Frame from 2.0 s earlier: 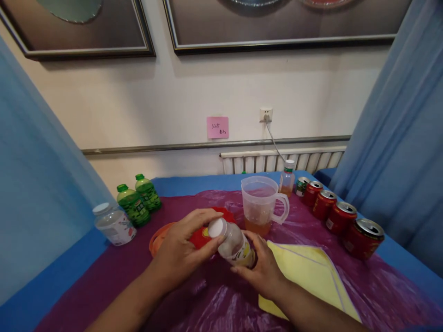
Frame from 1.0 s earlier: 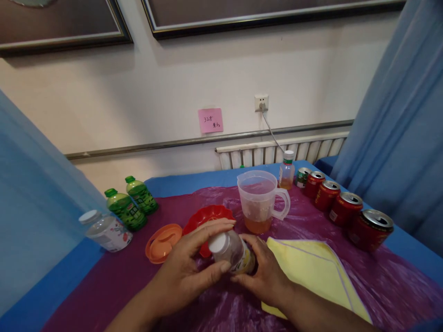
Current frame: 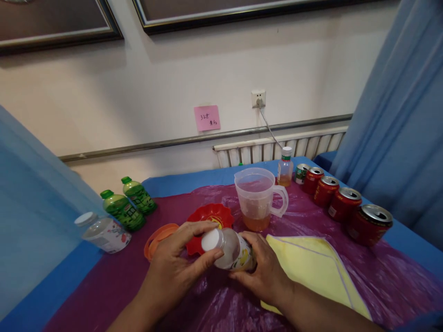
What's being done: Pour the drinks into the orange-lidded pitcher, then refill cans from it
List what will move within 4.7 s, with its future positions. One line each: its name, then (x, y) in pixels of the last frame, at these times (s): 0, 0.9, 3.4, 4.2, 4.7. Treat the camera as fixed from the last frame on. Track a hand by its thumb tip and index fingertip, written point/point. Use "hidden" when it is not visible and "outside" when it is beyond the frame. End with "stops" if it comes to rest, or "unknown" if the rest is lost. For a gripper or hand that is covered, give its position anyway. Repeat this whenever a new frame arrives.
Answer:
clear bottle with white and yellow label: (230, 250) (230, 260) (82, 260) stops
clear bottle with green neck band: (284, 168) (284, 168) (283, 168) (306, 172) (282, 297)
white bottle cap: (287, 149) (287, 149) (284, 150) (326, 144) (255, 249)
left hand: (216, 249)/(215, 229) (220, 269)/(206, 219) unknown
right hand: (235, 275)/(238, 240) (231, 289)/(234, 246) (281, 179)/(289, 175) (295, 178)/(303, 178) outside/(276, 265)

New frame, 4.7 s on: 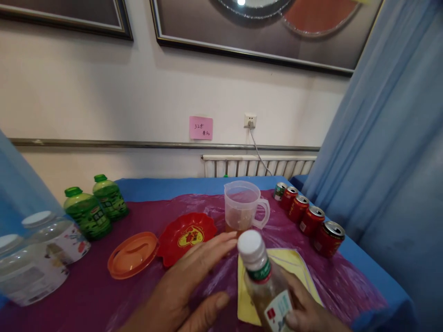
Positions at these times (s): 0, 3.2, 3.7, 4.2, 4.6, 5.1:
clear bottle with green neck band: (269, 290) (247, 188) (270, 188) (224, 249) (231, 248) (231, 247)
white bottle cap: (251, 246) hidden (179, 273) (200, 227) (213, 233) (213, 233)
right hand: outside/(259, 274) (261, 180)/(245, 178) (269, 201)/(273, 188) (224, 267)/(228, 234) (227, 268)/(231, 236) (229, 265)/(233, 235)

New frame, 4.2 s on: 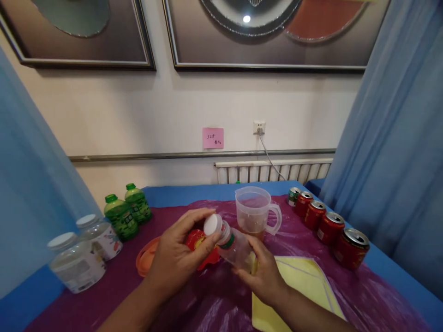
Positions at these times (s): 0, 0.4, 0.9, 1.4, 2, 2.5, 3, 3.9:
clear bottle with green neck band: (236, 248) (240, 252) (240, 251) (238, 250) (239, 252) (238, 254) (238, 255) (237, 262)
white bottle cap: (213, 226) (221, 234) (220, 235) (219, 234) (222, 236) (220, 239) (223, 236) (226, 241)
left hand: (216, 233)/(214, 216) (219, 241)/(225, 223) (226, 240)/(222, 226) (225, 239)/(221, 225) (220, 244)/(229, 222) (224, 245)/(221, 228) (218, 244)/(228, 224) (226, 252)/(225, 217)
right hand: (238, 268)/(240, 236) (241, 269)/(243, 238) (243, 267)/(245, 237) (243, 265)/(246, 238) (242, 269)/(244, 239) (241, 271)/(244, 241) (240, 276)/(240, 243) (238, 294)/(234, 253)

